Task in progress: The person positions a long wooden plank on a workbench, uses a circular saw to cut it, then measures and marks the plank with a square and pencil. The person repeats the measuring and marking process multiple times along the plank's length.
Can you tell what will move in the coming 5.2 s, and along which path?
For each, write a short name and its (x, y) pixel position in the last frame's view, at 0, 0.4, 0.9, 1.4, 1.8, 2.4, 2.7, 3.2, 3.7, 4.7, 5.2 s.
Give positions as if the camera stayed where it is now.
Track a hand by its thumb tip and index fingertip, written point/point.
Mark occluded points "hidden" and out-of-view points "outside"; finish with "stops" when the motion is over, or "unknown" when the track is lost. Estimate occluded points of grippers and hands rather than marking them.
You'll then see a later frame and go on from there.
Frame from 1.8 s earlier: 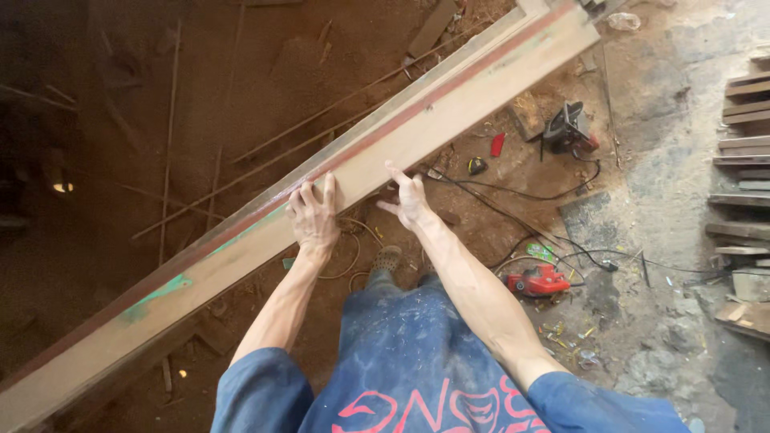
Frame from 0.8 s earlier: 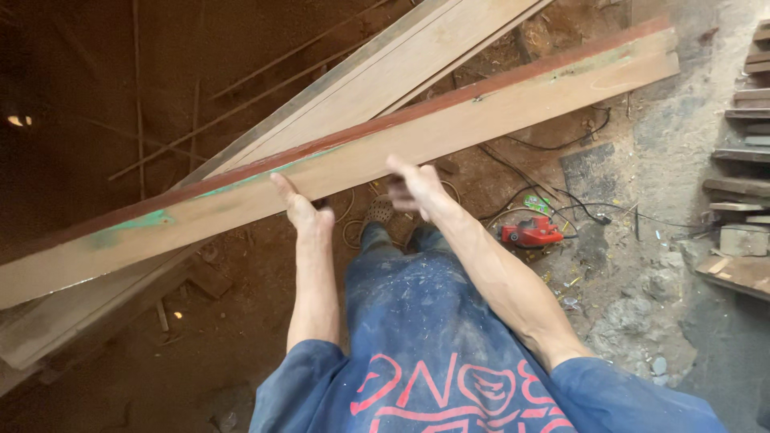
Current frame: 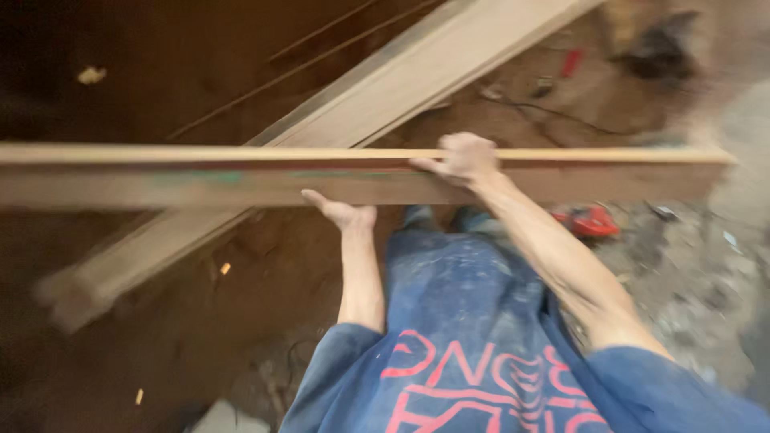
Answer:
long plank with red edge and green paint: (349, 176) (305, 188) (581, 240) outside outside outside outside outside stops
long pale wooden plank: (337, 126) (337, 126) (337, 126) (337, 126) (337, 126) (337, 126) (337, 126) (337, 126) (337, 126) (380, 91) (474, 38)
left hand: (303, 196)/(324, 163) (302, 202)/(336, 164) (491, 161)/(528, 140) outside outside outside outside (544, 378)/(546, 359) (487, 261)/(478, 246) (457, 92)/(458, 88) (501, 73)/(497, 73)
right hand: (415, 166)/(453, 160) (429, 208)/(454, 189) (562, 257)/(591, 254) outside outside outside outside outside (538, 304)/(532, 313) (560, 38)/outside outside

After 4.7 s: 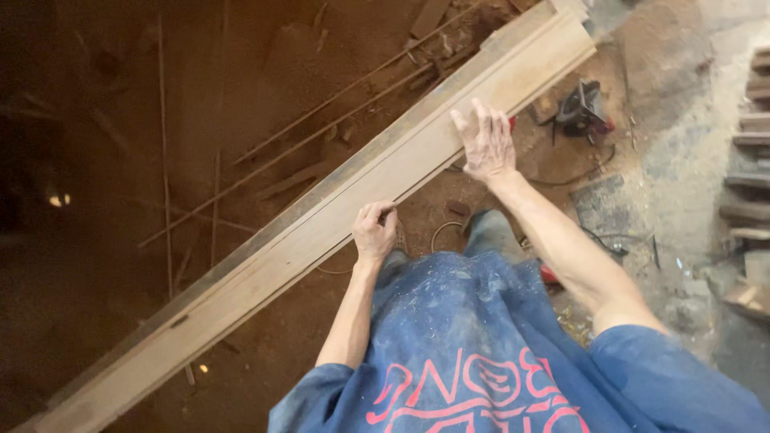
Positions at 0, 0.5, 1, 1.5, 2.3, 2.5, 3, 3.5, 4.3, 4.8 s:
long pale wooden plank: (319, 235) (417, 165) (449, 202) (454, 265) (429, 224) (433, 225) (441, 240) (426, 253) (470, 110) (424, 140)
left hand: (392, 210)/(392, 207) (429, 186)/(426, 186) (530, 142)/(517, 148) (562, 192)/(544, 189) (569, 166)/(539, 207) (576, 168)/(542, 209) (588, 197)/(559, 221) (560, 213)/(547, 212) (575, 165)/(576, 163) (576, 163)/(561, 168)
right hand: (472, 154)/(455, 114) (547, 68)/(524, 61) (565, 76)/(537, 76) (608, 166)/(577, 178) (570, 167)/(576, 180) (562, 163)/(570, 184) (581, 180)/(578, 195) (618, 190)/(583, 178) (577, 32)/(561, 9) (564, 25)/(555, 11)

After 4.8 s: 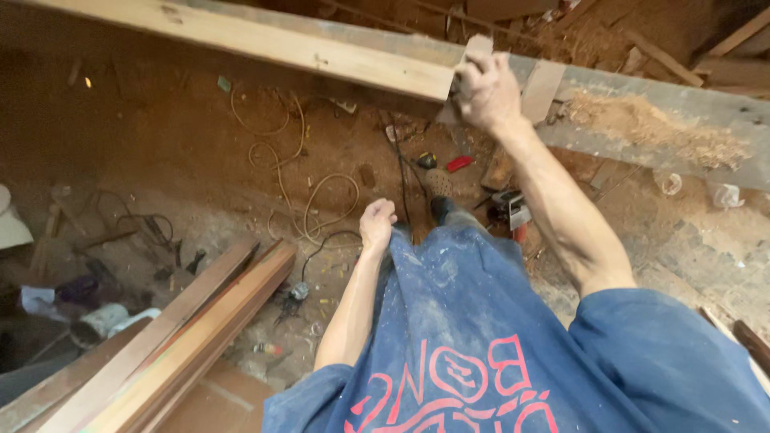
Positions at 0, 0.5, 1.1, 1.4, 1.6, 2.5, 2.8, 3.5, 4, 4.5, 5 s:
steel try square with red handle: (463, 161) (463, 161) (463, 161) (463, 161) (463, 161) (426, 133) (386, 150) (351, 197) (371, 173) (348, 73) (350, 73)
dark pencil: hidden hidden hidden hidden hidden hidden hidden hidden (513, 164) (488, 113) (491, 135)
left hand: (388, 204)/(385, 200) (376, 228)/(377, 226) (382, 199)/(384, 199) (395, 184)/(397, 185) (409, 180)/(412, 182) (411, 191)/(410, 194) (378, 190)/(383, 190) (307, 220)/(310, 210) (305, 169)/(306, 151) (302, 52)/(274, 31) (309, 48)/(278, 26)
right hand: (467, 89)/(465, 67) (479, 148)/(477, 129) (425, 174)/(428, 164) (436, 143)/(432, 128) (432, 130)/(433, 119) (425, 139)/(430, 141) (380, 144)/(386, 150) (477, 137)/(477, 139) (480, 176)/(484, 162) (452, 118)/(462, 104) (498, 124)/(483, 114)

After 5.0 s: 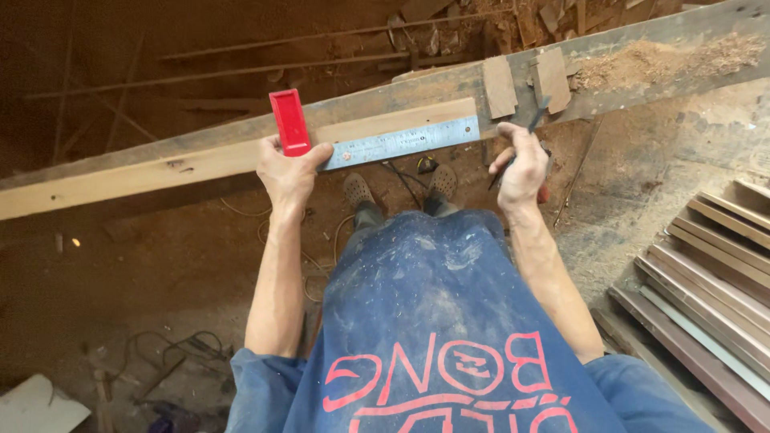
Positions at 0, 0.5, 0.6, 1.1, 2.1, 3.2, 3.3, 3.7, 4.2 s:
steel try square with red handle: (373, 148) (375, 148) (374, 149) (374, 148) (368, 148) (422, 100) (428, 97) (435, 83) (436, 82)
dark pencil: (520, 142) (554, 125) (550, 115) (573, 88) (503, 96) (463, 145) (481, 150) (484, 139) (524, 159)
left hand: (327, 144)/(288, 136) (327, 145)/(292, 137) (327, 144)/(291, 136) (326, 143)/(290, 136) (326, 143)/(291, 138) (416, 170)/(427, 178) (430, 180)/(436, 194) (407, 178)/(438, 135) (405, 171)/(438, 137)
right hand: (524, 130)/(503, 126) (523, 111)/(528, 108) (510, 112)/(517, 105) (528, 81)/(528, 76) (462, 115)/(462, 111) (430, 170)/(450, 182) (441, 168)/(461, 184) (439, 154)/(456, 173) (509, 160)/(489, 171)

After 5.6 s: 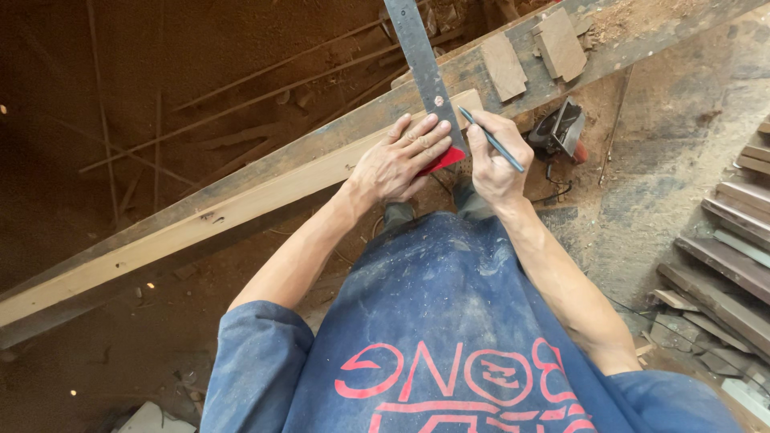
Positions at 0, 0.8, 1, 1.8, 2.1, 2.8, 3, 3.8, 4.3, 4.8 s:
steel try square with red handle: (433, 87) (433, 85) (448, 81) (667, 18) (651, 44) stops
dark pencil: (492, 141) (491, 138) (508, 130) (679, 75) (618, 111) (499, 148) stops
small notched wooden template: (561, 45) (561, 45) (561, 45) (562, 33) (527, 102) (441, 121) (441, 122) (435, 123) (435, 123) (442, 121)
left hand: (425, 180)/(449, 137) (420, 182)/(447, 137) (446, 179)/(462, 133) (594, 48)/outside (536, 111)/(519, 72) (431, 122)/(407, 82) (430, 122)/(415, 81) (423, 124)/(414, 89) (425, 124)/(416, 88) (433, 120)/(423, 86)
right hand: (472, 126)/(474, 112) (461, 150)/(473, 159) (472, 146)/(500, 153) (652, 69)/(664, 85) (580, 119)/(600, 128) (455, 147)/(477, 163) (456, 153)/(476, 168) (464, 147)/(483, 161) (461, 148)/(475, 159) (466, 147)/(478, 152)

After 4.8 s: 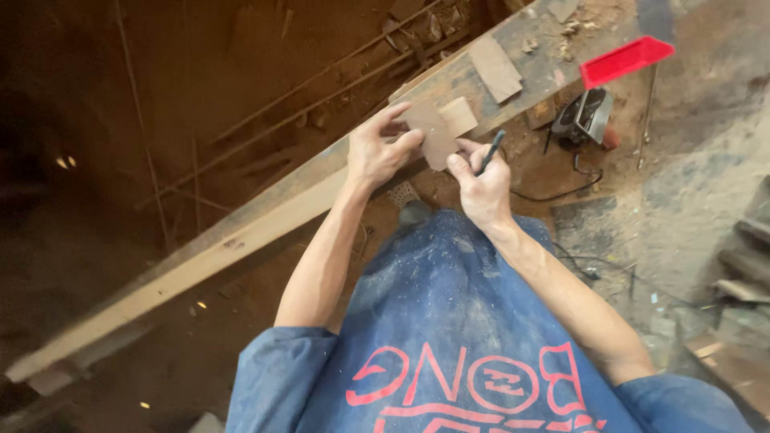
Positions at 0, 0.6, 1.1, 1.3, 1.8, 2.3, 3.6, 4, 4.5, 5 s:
steel try square with red handle: (647, 36) (647, 36) (647, 36) (647, 36) (647, 36) (678, 10) (386, 122) stops
dark pencil: (490, 154) (427, 192) (431, 188) (472, 180) (542, 95) (686, 59) (485, 189) (482, 180) (456, 153) (481, 165)
small notched wooden template: (431, 133) (437, 131) (438, 129) (438, 133) (505, 69) (502, 75) stops
left hand: (420, 135)/(408, 103) (424, 135)/(415, 109) (425, 133)/(416, 108) (424, 129)/(419, 105) (469, 80)/(453, 53) (509, 170)/(513, 168) (400, 205)/(422, 164) stops
right hand: (456, 157)/(469, 160) (419, 184)/(414, 176) (422, 177)/(421, 169) (460, 167)/(460, 164) (518, 79)/(539, 89) (637, 53)/(659, 66) (477, 177)/(464, 181) (474, 170)/(467, 165) (441, 147)/(439, 141) (456, 155)/(455, 153)

